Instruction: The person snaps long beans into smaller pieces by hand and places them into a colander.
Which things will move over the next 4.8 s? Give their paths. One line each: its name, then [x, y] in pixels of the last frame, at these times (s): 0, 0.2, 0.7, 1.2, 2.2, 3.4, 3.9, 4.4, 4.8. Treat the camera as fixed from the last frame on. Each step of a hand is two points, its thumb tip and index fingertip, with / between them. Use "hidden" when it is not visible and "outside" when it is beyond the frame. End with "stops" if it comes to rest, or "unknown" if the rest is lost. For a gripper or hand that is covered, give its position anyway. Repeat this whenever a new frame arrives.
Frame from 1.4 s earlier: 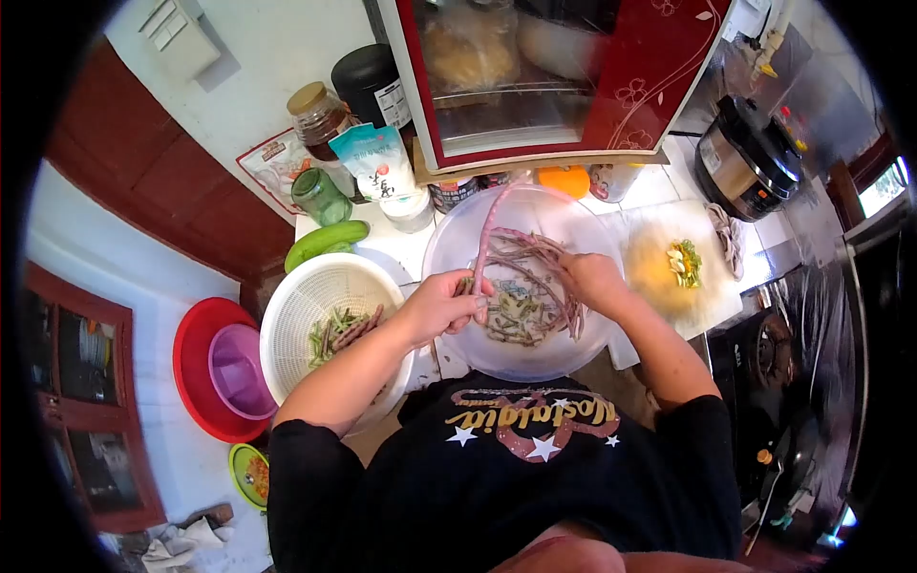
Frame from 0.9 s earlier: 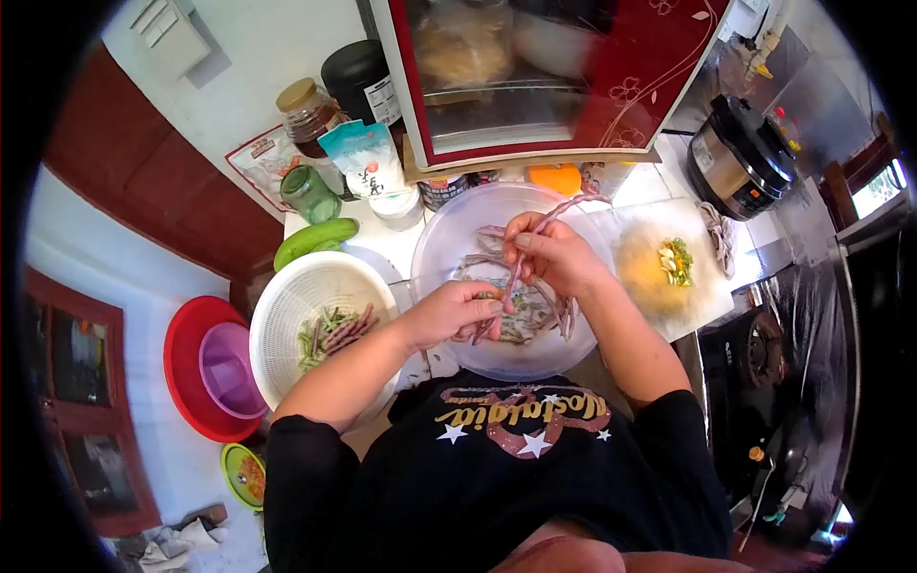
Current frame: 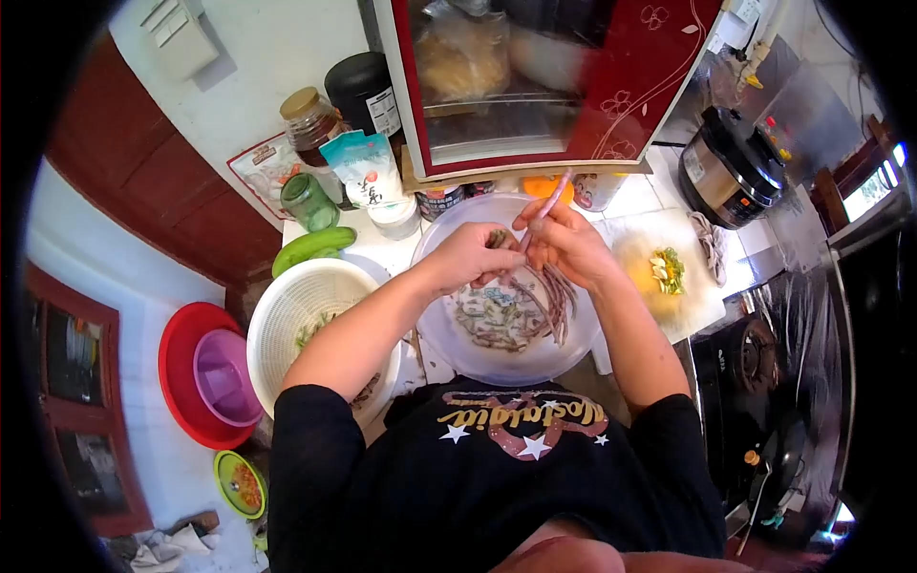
purple long bean: [537, 225] [507, 237] [488, 207] [516, 236] [525, 236] [479, 251] [421, 232] [493, 255] [488, 257]
left hand: [520, 260]/[511, 259] [510, 243]/[497, 244] [470, 249]/[473, 240] [495, 283]/[501, 269] [494, 252]/[485, 245] [469, 268]/[472, 270] [421, 194]/[433, 205] [475, 237]/[481, 233] [491, 251]/[487, 251]
right hand: [538, 229]/[526, 220] [503, 280]/[500, 281] [625, 213]/[610, 222] [534, 199]/[524, 201] [531, 228]/[530, 225] [512, 248]/[512, 238] [501, 272]/[502, 298] [517, 269]/[507, 307] [501, 239]/[501, 236]

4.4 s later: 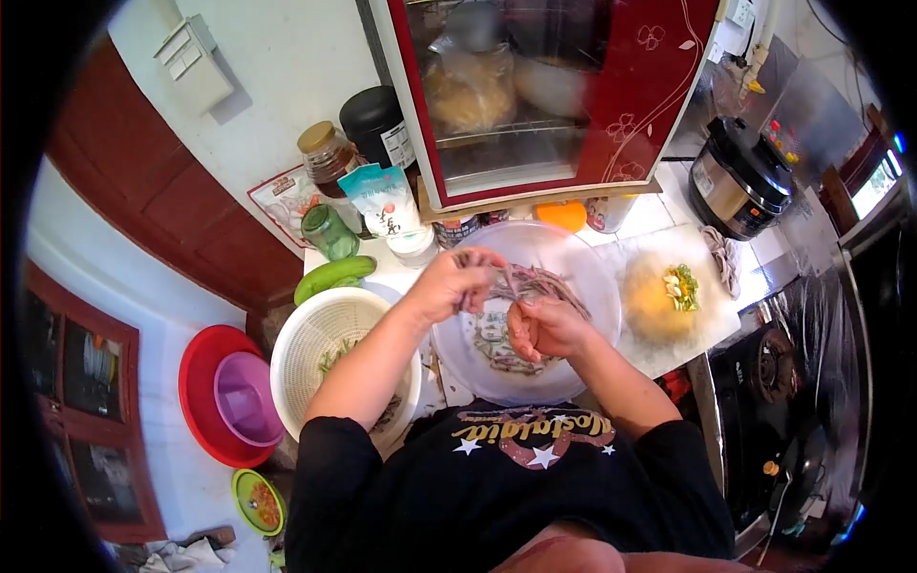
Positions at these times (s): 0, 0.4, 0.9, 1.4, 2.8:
purple long bean: [507, 284] [503, 286] [493, 283] [454, 260] [375, 350]
left hand: [490, 268]/[495, 263] [505, 280]/[501, 280] [496, 271]/[492, 271] [460, 243]/[463, 243] [374, 350]/[375, 337]
right hand: [530, 296]/[521, 333] [514, 268]/[515, 265] [510, 268]/[511, 263] [501, 292]/[500, 302] [543, 317]/[540, 309]

